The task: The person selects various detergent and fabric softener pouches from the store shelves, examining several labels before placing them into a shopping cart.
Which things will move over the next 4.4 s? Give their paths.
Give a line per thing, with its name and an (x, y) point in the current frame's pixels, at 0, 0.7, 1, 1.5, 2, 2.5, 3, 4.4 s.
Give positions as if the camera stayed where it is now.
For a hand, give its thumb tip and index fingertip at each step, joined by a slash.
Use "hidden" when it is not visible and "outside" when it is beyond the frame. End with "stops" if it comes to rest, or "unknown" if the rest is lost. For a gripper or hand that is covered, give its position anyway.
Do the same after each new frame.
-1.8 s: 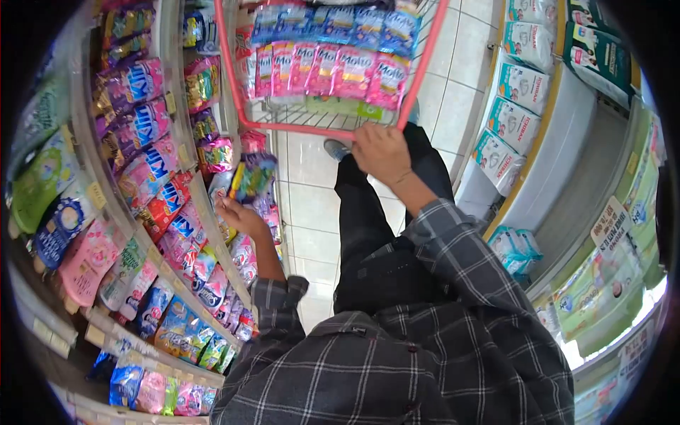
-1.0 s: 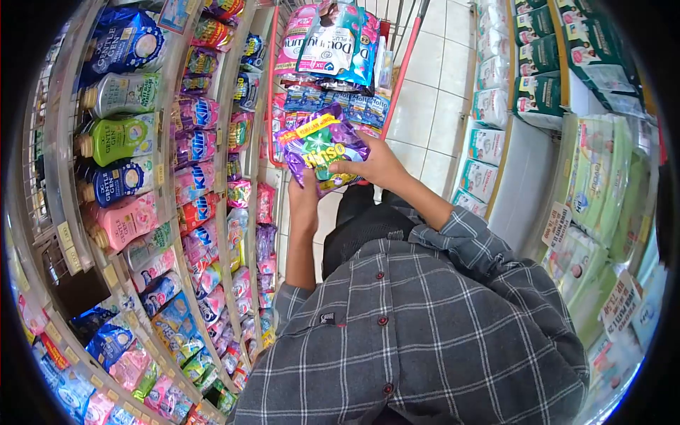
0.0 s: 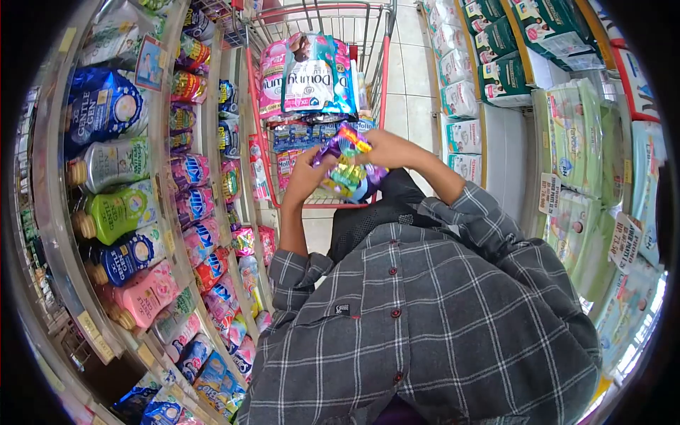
purple Rinso detergent pouch: (350, 165) (366, 71) (366, 79) stops
left hand: (335, 159)/(332, 152) (301, 181)/(296, 183) (301, 181)/(299, 184) (302, 181)/(299, 185) (283, 209)/(278, 208) (241, 221)/(235, 228) (236, 223)/(235, 232) (277, 246)/(272, 249)
right hand: (352, 165)/(356, 153) (357, 64)/(366, 63) (360, 72)/(368, 75) (357, 60)/(366, 55) (414, 163)/(424, 173) (426, 225)/(432, 231) (429, 225)/(434, 231) (344, 227)/(345, 223)

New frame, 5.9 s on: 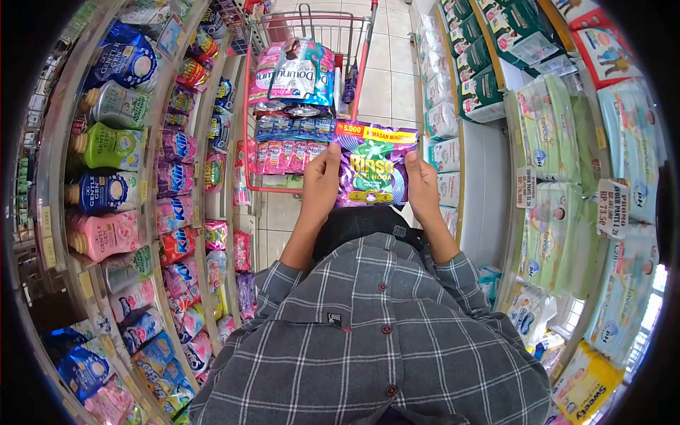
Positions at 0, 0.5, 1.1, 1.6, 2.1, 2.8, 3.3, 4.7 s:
red shopping cart: (303, 98) (303, 98) (303, 98) (302, 106) (304, 104) (301, 104) (298, 109) (295, 116)
purple Rinso detergent pouch: (374, 165) (336, 148) (299, 129) (362, 77) (351, 69) (350, 86) (347, 81) (351, 79)
left hand: (336, 146)/(350, 155) (297, 124)/(304, 137) (265, 124)/(274, 128) (280, 164)/(275, 158) (268, 168)/(253, 168) (266, 169)/(254, 169) (266, 171)/(254, 169) (255, 181)/(235, 177)
right hand: (411, 154)/(392, 164) (369, 131)/(356, 139) (303, 148)/(317, 129) (366, 82)/(376, 65) (345, 59)/(349, 52) (349, 73)/(348, 70) (341, 85)/(348, 80) (337, 128)/(343, 120)

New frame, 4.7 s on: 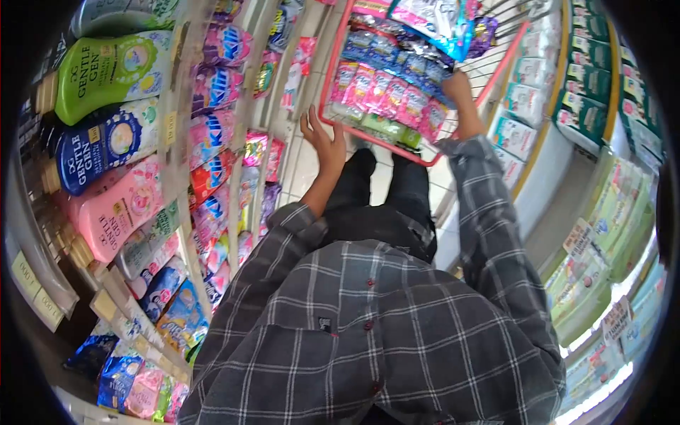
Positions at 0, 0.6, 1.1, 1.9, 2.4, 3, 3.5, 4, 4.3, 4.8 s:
red shopping cart: (416, 53) (409, 68) (402, 69) (415, 54) (427, 35) (424, 29) stops
pink Rinso detergent pouch: (255, 149) (255, 149) (252, 149) (261, 142) (321, 158) (412, 151) (421, 152) (443, 168) (458, 158) (439, 144)
left hand: (340, 120)/(311, 107) (307, 107)/(309, 102) (250, 162)/(249, 163) (263, 156)/(258, 155) (303, 173)/(300, 163) (389, 162)/(392, 156) (390, 162)/(392, 159) (391, 164)/(394, 151) (392, 140)/(383, 92) (375, 123)/(377, 109)
right hand: (447, 80)/(454, 72) (449, 82)/(448, 80) (455, 97)/(457, 78) (427, 149)/(424, 137) (474, 75)/(464, 66) (464, 44)/(463, 47) (464, 47)/(466, 49) (427, 185)/(430, 138) (452, 161)/(440, 129) (461, 154)/(453, 144)

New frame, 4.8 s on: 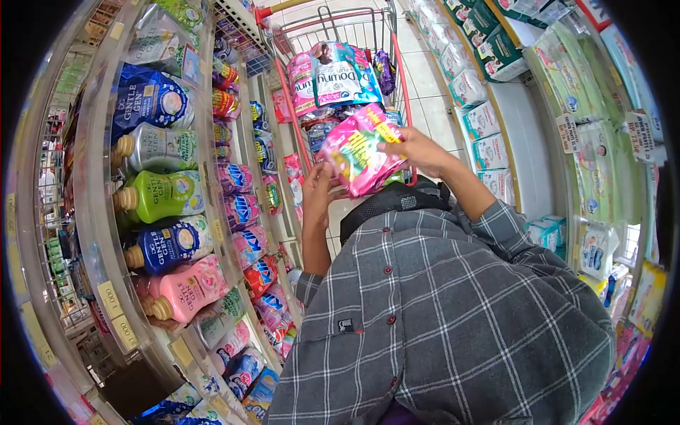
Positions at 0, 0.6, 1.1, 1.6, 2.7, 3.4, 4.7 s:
red shopping cart: (342, 98) (348, 104) (351, 109) hidden (355, 116) (348, 114) (376, 164)
pink Rinso detergent pouch: (361, 150) (394, 102) (392, 107) (394, 101) (394, 98) (402, 89) (402, 89)
left hand: (330, 166)/(332, 161) (359, 198)/(349, 188) (361, 195)/(351, 185) unknown
right hand: (379, 146)/(376, 146) (387, 87)/(391, 86) (380, 89)/(382, 86) (390, 105)/(386, 95) (393, 118)/(391, 114) (393, 150)/(389, 130) (413, 161)/(416, 144)

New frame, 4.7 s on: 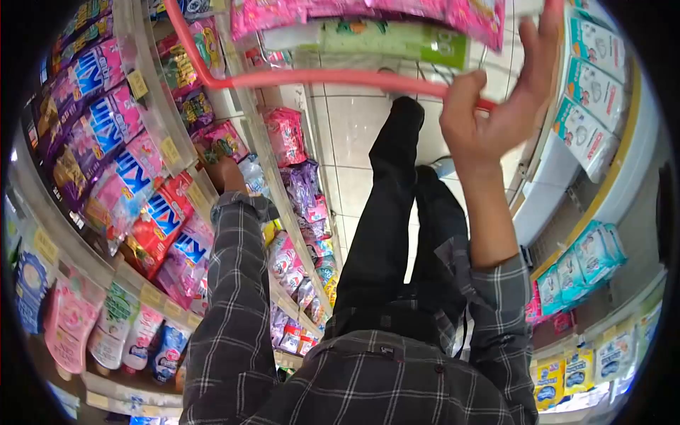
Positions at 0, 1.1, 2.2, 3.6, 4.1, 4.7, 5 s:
red shopping cart: (367, 21) outside hidden hidden hidden hidden hidden
pink Rinso detergent pouch: (221, 145) (224, 138) (430, 96) hidden outside hidden hidden
left hand: (219, 152)/(209, 160) (223, 155)/(217, 156) (132, 404)/(132, 404) (442, 233)/(445, 228) (436, 226)/(435, 218) (320, 198)/(325, 182) (199, 72)/(177, 37)
right hand: (481, 63)/(521, 17) (488, 68)/(525, 21) outside unknown

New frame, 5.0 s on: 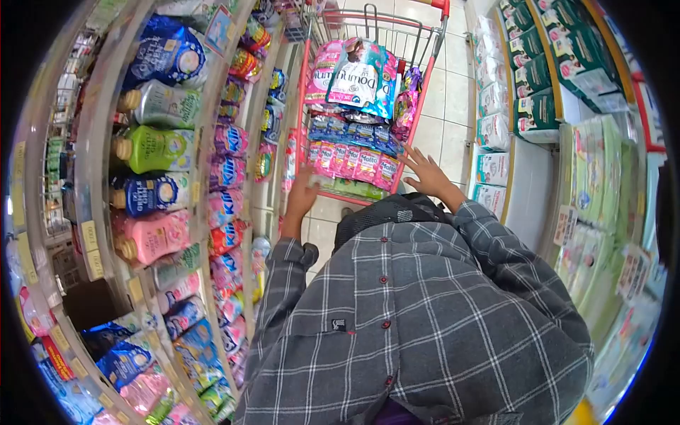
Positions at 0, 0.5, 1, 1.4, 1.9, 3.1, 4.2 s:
red shopping cart: (363, 104) (358, 107) (361, 119) (363, 148) (364, 185) (367, 260) (358, 250)
left hand: (319, 183)/(315, 170) (315, 208)/(318, 191) (321, 207)/(323, 205) (327, 237)/(329, 233) (335, 270)/(334, 263) (329, 327)/(329, 323) (307, 300)/(302, 296)
right hand: (408, 181)/(402, 158) (369, 235)/(378, 204) (372, 234)/(376, 210) (385, 258)/(383, 234) (388, 291)/(388, 270) (372, 344)/(379, 333) (386, 316)/(400, 313)

